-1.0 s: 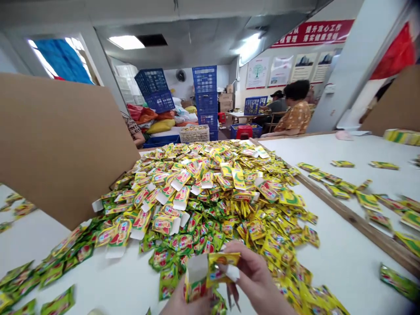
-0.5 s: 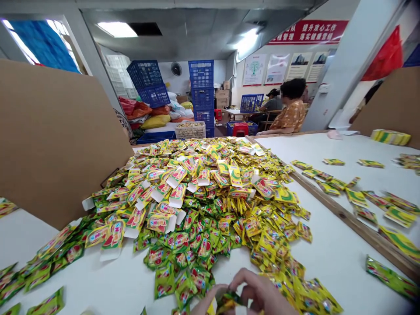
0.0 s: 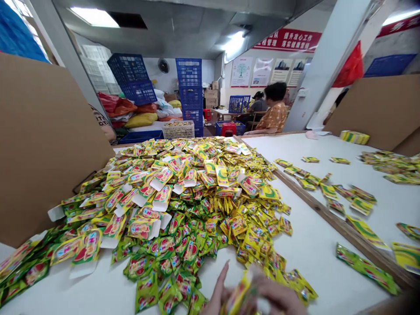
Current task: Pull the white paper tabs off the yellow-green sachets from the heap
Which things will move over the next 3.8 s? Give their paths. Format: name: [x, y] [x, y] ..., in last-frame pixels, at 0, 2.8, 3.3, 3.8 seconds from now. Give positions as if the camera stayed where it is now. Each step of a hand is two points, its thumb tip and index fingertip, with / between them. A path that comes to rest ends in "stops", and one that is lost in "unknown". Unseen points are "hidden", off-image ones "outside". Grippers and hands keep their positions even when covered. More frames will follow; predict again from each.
small yellow printed carton: hidden [186, 280] [211, 283] [237, 287]
yellow and green sachet bunch: hidden [208, 261] [212, 291] hidden
left hand: [237, 314]/[230, 267] [206, 293]/[203, 278] unknown
right hand: [263, 295]/[253, 299] [210, 262]/[210, 257] [227, 295]/[206, 291] [267, 289]/[256, 282]

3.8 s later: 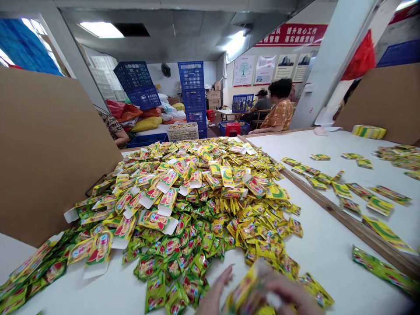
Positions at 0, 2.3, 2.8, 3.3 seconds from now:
small yellow printed carton: [244, 289] [315, 210] stops
small yellow printed carton: [157, 221] [162, 231] [210, 304] [230, 311]
yellow and green sachet bunch: hidden [238, 279] [222, 280] hidden
left hand: [234, 309]/[228, 268] [168, 234]/[173, 226] outside/[227, 282] outside/[243, 303]
right hand: [276, 292]/[264, 284] [241, 281]/[232, 272] [238, 285]/[218, 282] [254, 313]/outside

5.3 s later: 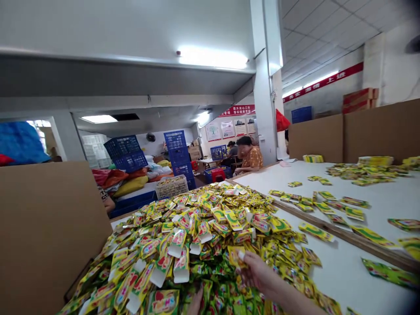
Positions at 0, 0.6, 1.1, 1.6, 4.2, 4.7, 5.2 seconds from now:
yellow sachet: [236, 256] [226, 265] [215, 274] outside outside outside hidden
green sachet: hidden hidden [181, 286] [206, 307] outside hidden hidden

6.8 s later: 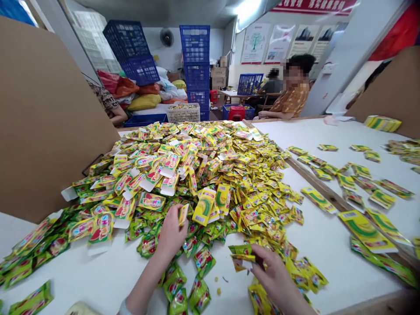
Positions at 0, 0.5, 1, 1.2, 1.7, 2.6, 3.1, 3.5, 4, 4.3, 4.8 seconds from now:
small yellow printed carton: [182, 214] [197, 286] [210, 304] [216, 303] [353, 203] hidden hidden hidden hidden hidden hidden
yellow sachet: [243, 259] [206, 271] [215, 297] hidden hidden hidden hidden hidden hidden hidden hidden
green sachet: [240, 250] [203, 261] [213, 288] hidden hidden hidden hidden hidden hidden hidden hidden
yellow and green sachet bunch: hidden hidden hidden hidden hidden [210, 273] [246, 259] [250, 256] [215, 285] [224, 289] hidden
small yellow printed carton: hidden hidden hidden hidden hidden hidden hidden [196, 258] [207, 297] [212, 301] outside
left hand: [187, 219]/[187, 209] [222, 298]/[218, 281] outside/[221, 263] outside/[225, 260] [216, 258]/[202, 245] [199, 269]/[197, 251] [212, 208]/[197, 192] [202, 250]/[204, 242] [232, 312]/[227, 297] outside/[232, 298] outside/[246, 307]
right hand: [247, 260]/[242, 255] [215, 275]/[204, 277] [233, 293]/[220, 306] outside [314, 228]/[312, 223] [214, 270]/[219, 268] [246, 261]/[248, 257] [249, 256]/[244, 243] [236, 291]/[218, 295] [244, 297]/[223, 292] outside

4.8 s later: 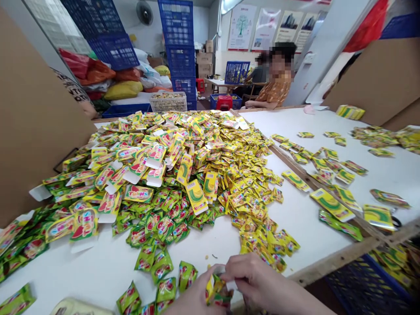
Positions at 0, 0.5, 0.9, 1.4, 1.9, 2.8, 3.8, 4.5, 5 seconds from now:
small yellow printed carton: [217, 289] [212, 290] [221, 287] [265, 208] [297, 175] stops
small yellow printed carton: [196, 197] [196, 197] [196, 197] [196, 197] [196, 197] [196, 197] [203, 228] [213, 254] [236, 261]
yellow and green sachet bunch: hidden hidden hidden hidden hidden [206, 243] [242, 212] [221, 245] hidden
left hand: outside/[232, 276] outside/[232, 283] outside/[233, 262] [216, 253]/[213, 225] [180, 224]/[182, 215] [209, 248]/[206, 240] [208, 231]/[208, 227] [225, 268]/[224, 256] [250, 286]/[243, 236]
right hand: [239, 281]/[222, 291] [238, 293]/[217, 301] [241, 298]/[226, 302] [287, 213]/[278, 208] [242, 201]/[242, 200] [218, 244]/[214, 216] [241, 213]/[238, 207] [237, 246]/[221, 243] [256, 266]/[246, 276]

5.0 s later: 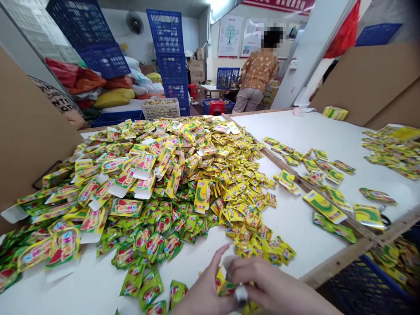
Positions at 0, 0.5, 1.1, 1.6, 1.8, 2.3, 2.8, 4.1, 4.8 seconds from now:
small yellow printed carton: [202, 195] [202, 195] [202, 195] [202, 195] [202, 195] [202, 195] hidden [198, 253] [209, 284]
green sachet: hidden hidden [176, 237] [179, 250] [178, 261] [196, 243] [249, 228] hidden hidden
yellow sachet: hidden hidden [232, 213] [220, 227] [189, 254] [197, 238] [255, 224] [206, 232] hidden
left hand: [242, 306]/[235, 248] [188, 240]/[191, 225] [172, 232]/[172, 228] [179, 245]/[187, 224] [181, 242]/[190, 222] [202, 241]/[202, 222] [208, 213]/[227, 202] [210, 264]/[208, 271] [224, 313]/[232, 288]
right hand: [249, 283]/[238, 295] [246, 222]/[236, 209] [242, 217]/[233, 211] [223, 218]/[223, 224] [196, 241]/[195, 244] [200, 252]/[197, 238] [254, 233]/[249, 229] [221, 235]/[207, 241] [237, 290]/[217, 296]

